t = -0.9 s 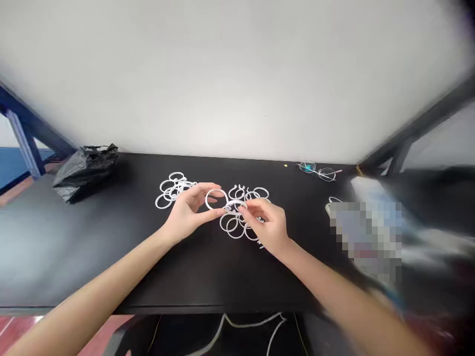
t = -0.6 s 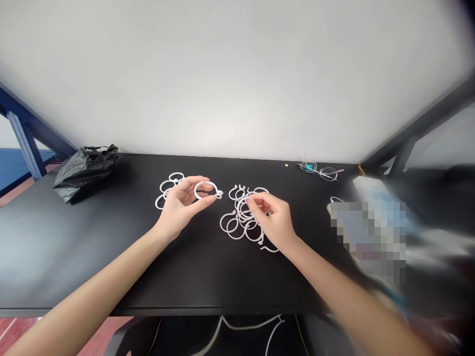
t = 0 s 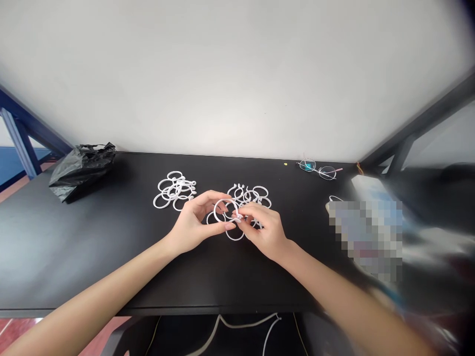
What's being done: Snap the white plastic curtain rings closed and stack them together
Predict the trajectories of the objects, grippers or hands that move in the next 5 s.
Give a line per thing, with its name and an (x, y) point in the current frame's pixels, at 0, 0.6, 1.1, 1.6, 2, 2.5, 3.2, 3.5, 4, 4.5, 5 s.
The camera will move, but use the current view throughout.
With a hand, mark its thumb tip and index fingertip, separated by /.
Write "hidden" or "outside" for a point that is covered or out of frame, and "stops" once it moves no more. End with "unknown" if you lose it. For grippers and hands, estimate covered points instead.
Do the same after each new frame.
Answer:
white plastic curtain ring: (225, 211) (220, 214) (217, 222) (215, 224) (215, 226) (187, 189) (193, 193) stops
white plastic curtain ring: (229, 223) (229, 223) (229, 223) (229, 223) (229, 223) (229, 223) (229, 223) (217, 219) (214, 211) (225, 216) (224, 215)
left hand: (233, 225)/(231, 201) (232, 218)/(233, 208) (230, 221)/(229, 221) (223, 218)/(227, 226) (227, 225)/(226, 228) (204, 195)/(194, 187) (201, 191)/(196, 184) (227, 231)/(227, 208) (219, 218)/(225, 205) (224, 227)/(223, 205) (234, 218)/(235, 212)
right hand: (238, 218)/(234, 220) (236, 222)/(230, 222) (233, 228)/(238, 241) (231, 230)/(235, 243) (231, 232)/(235, 246) (249, 212)/(247, 219) (249, 211)/(249, 221) (249, 211)/(248, 218) (246, 213)/(245, 219) (237, 212)/(234, 209) (238, 215)/(237, 215)

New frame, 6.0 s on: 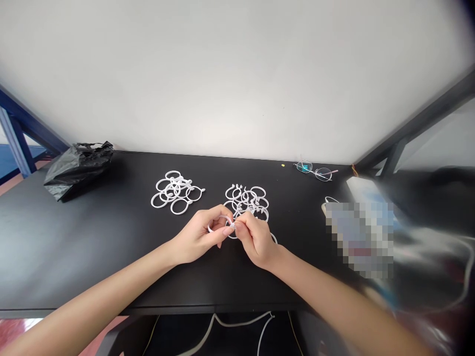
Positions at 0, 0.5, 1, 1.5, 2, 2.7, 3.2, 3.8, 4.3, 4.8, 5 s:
white plastic curtain ring: (219, 225) (211, 212) (165, 184) (163, 185) stops
white plastic curtain ring: (230, 211) (230, 211) (230, 211) (230, 211) (230, 211) (228, 211) (194, 216) (213, 215) (219, 213) stops
left hand: (234, 226)/(231, 227) (226, 221)/(219, 211) (187, 184)/(176, 177) (176, 179)/(172, 178) (214, 205)/(221, 196) (224, 217)/(224, 219) (218, 206)/(217, 201) (221, 205)/(222, 208) (228, 215)/(229, 205) stops
right hand: (237, 224)/(239, 235) (241, 216)/(240, 229) (245, 215)/(239, 224) (243, 215)/(237, 223) (245, 213)/(238, 220) (244, 213)/(239, 220) (239, 214)/(239, 218) (231, 220)/(228, 209) (235, 216)/(233, 219) (240, 213)/(241, 223) (240, 216)/(242, 226)

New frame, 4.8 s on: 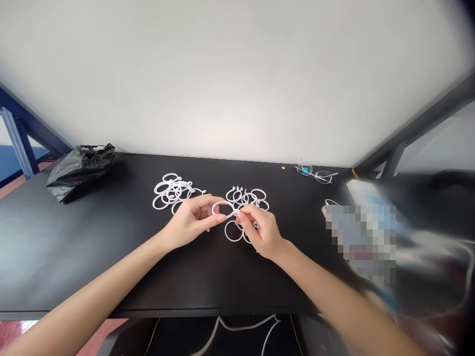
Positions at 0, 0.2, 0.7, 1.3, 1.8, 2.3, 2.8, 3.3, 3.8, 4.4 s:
white plastic curtain ring: (222, 209) (222, 211) (221, 213) (166, 188) (167, 190) (171, 192) hidden hidden hidden hidden
white plastic curtain ring: (234, 230) (234, 230) (234, 230) (234, 230) (234, 230) (233, 231) (228, 220) (227, 212) (226, 212) (227, 219)
left hand: (227, 216)/(229, 207) (226, 218)/(229, 210) (227, 220)/(230, 211) (183, 192)/(175, 184) (180, 195)/(172, 187) (229, 238)/(231, 227) (223, 227)/(219, 233) (224, 216)/(221, 213) (229, 218)/(232, 209) (228, 225)/(234, 219)
right hand: (240, 215)/(241, 224) (240, 218)/(242, 228) (240, 220)/(241, 231) (239, 221)/(235, 215) (238, 221)/(234, 215) (246, 214)/(239, 210) (242, 214)/(236, 209) (240, 206)/(241, 208) (243, 207)/(244, 220) (243, 216)/(249, 231)

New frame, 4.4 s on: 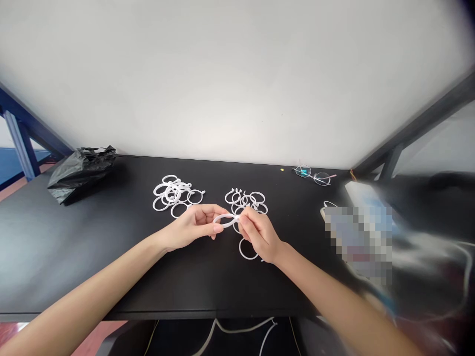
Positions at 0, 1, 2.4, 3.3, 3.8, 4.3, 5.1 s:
white plastic curtain ring: (225, 221) (180, 204) (186, 209) stops
white plastic curtain ring: hidden (240, 221) (240, 221) (231, 214) (230, 214) (219, 223) (218, 227)
left hand: (226, 227)/(233, 221) (183, 211)/(186, 197) (230, 238)/(237, 229) (227, 225)/(227, 223) (225, 224)/(224, 221) (230, 219)/(231, 222) (227, 222)/(220, 236)
right hand: (241, 217)/(247, 232) (242, 212)/(242, 221) (256, 208)/(246, 215) (242, 212)/(237, 207) (241, 212)/(245, 222) (230, 225)/(233, 233) (230, 227)/(233, 234)

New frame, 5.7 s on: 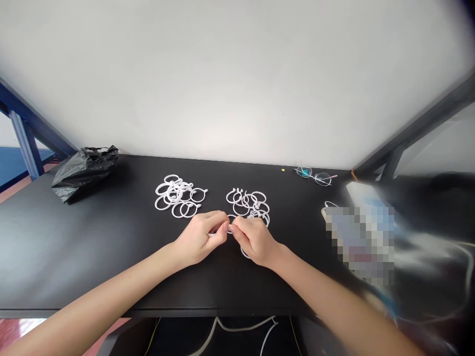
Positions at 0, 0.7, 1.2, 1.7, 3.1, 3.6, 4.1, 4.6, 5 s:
white plastic curtain ring: (218, 229) (187, 199) (187, 200) hidden hidden hidden hidden hidden hidden
white plastic curtain ring: (233, 197) (233, 197) (233, 197) (232, 196) (219, 229) (223, 234) (224, 236) (203, 201) (192, 197)
left hand: (227, 222)/(220, 237) (201, 202)/(193, 198) (204, 201)/(201, 195) (231, 205)/(233, 203) (232, 228)/(232, 225) (237, 230)/(236, 229) (237, 234)/(235, 233) (216, 201)/(208, 197) (204, 202)/(202, 193)
right hand: (232, 226)/(245, 240) (247, 215)/(251, 228) (248, 214)/(250, 226) (258, 211)/(248, 211) (237, 237)/(237, 240) (245, 240)/(241, 248) (245, 242)/(240, 250) (247, 229)/(249, 235) (248, 221)/(252, 231)

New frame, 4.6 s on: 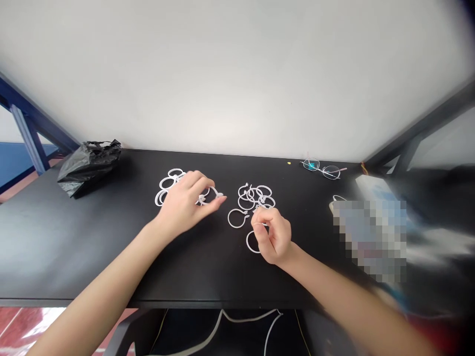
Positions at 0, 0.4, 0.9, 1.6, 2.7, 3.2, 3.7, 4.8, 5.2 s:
white plastic curtain ring: (209, 195) (197, 191) hidden hidden hidden hidden hidden hidden hidden
white plastic curtain ring: (236, 219) (236, 219) (236, 217) (234, 220) (233, 237) (233, 234) (198, 194) stops
white plastic curtain ring: hidden hidden hidden hidden (255, 195) (255, 195) (255, 195) (256, 196) (240, 201)
left hand: (222, 196)/(214, 191) (208, 196)/(206, 187) (238, 224)/(242, 210) (233, 237)/(226, 219) (243, 236)/(243, 234) (248, 234)/(243, 233) (210, 191)/(200, 185) (210, 190)/(208, 186) (238, 213)/(241, 188)
right hand: (255, 224)/(257, 230) (256, 216)/(260, 226) (261, 210)/(260, 207) (249, 222)/(259, 235) (253, 243)/(253, 252) (252, 234)/(253, 251) (257, 214)/(259, 226) (256, 196)/(253, 196) (245, 213)/(243, 216)

